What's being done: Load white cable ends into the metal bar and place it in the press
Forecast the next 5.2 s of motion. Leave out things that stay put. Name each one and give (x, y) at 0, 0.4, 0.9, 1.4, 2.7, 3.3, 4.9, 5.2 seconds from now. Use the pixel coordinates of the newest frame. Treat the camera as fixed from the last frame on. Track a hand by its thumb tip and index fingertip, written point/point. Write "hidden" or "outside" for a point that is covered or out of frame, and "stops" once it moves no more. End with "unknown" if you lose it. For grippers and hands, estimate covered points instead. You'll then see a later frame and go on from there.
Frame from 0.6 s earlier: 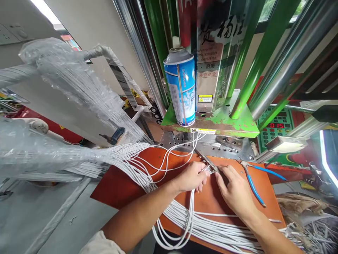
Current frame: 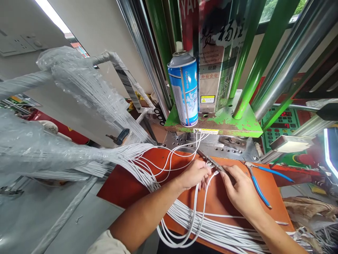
slotted metal bar: (212, 162) (212, 162) (212, 164) (212, 163) (207, 165) (208, 166) (208, 169) (211, 169)
bunch of four white cables: (199, 206) (201, 200) (198, 202) (201, 199) (200, 217) (200, 220) (202, 204) (202, 204)
left hand: (214, 169)/(210, 176) (210, 163)/(208, 170) (207, 163)/(206, 171) (200, 161)/(197, 168) (213, 182)/(209, 186) (211, 181)/(209, 184) (212, 146)/(208, 145) (207, 144)/(205, 145)
right hand: (222, 174)/(220, 171) (223, 173)/(220, 170) (221, 176)/(218, 171) (223, 173)/(220, 170) (219, 177)/(216, 173) (219, 177)/(216, 173) (215, 177)/(217, 177) (222, 176)/(215, 173)

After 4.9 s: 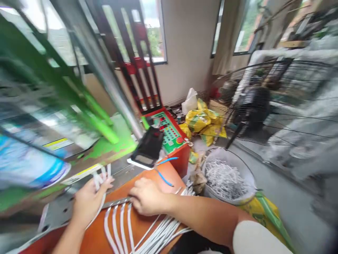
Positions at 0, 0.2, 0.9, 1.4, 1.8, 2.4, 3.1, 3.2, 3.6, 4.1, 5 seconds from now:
slotted metal bar: (118, 202) (118, 201) (114, 206) (114, 206) (114, 206) (114, 206) (110, 206) (109, 205) hidden hidden hidden
bunch of four white cables: (119, 236) (119, 236) (119, 236) (119, 236) (119, 236) (119, 236) (127, 246) (128, 244) (106, 205) (113, 196) (118, 197)
bunch of four white cables: (98, 194) (89, 197) (92, 196) (79, 223) outside hidden hidden hidden hidden hidden hidden
white plastic molding scrap: hidden hidden hidden (98, 172) (111, 192) (216, 167) hidden hidden hidden hidden hidden
left hand: (112, 177)/(113, 177) (108, 178)/(111, 179) (97, 167)/(104, 171) (93, 189)/(107, 195) outside unknown

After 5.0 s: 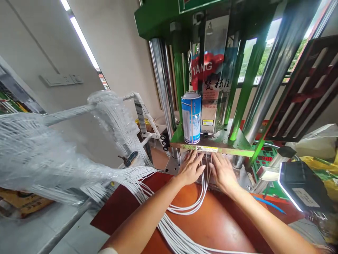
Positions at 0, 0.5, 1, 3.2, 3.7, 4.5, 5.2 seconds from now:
slotted metal bar: (219, 188) (219, 188) (219, 188) (219, 188) (223, 198) (225, 199) (225, 199)
bunch of four white cables: (204, 189) (207, 182) stops
left hand: (204, 166)/(204, 154) (145, 235)/(155, 216) (140, 235)/(154, 214) outside (223, 206)/(216, 211) (232, 213)/(225, 219) (231, 213)/(226, 220)

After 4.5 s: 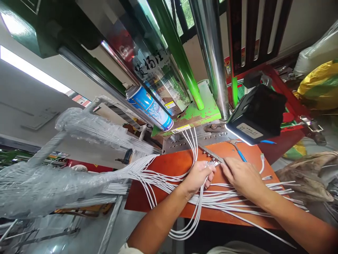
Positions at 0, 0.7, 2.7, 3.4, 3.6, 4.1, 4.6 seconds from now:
bunch of four white cables: (199, 205) (200, 206) (198, 191) (201, 186) (201, 187) (198, 184) (200, 188)
left hand: (216, 165)/(215, 171) (219, 165)/(218, 171) (208, 154)/(208, 161) (198, 153)/(199, 160) (199, 156)/(202, 161) (200, 156)/(202, 161) (203, 156)/(200, 157)
right hand: (223, 164)/(226, 168) (222, 166)/(227, 169) (221, 164)/(225, 166) (222, 164)/(224, 162) (221, 165)/(224, 162) (219, 169)/(220, 165) (219, 167)/(221, 163)

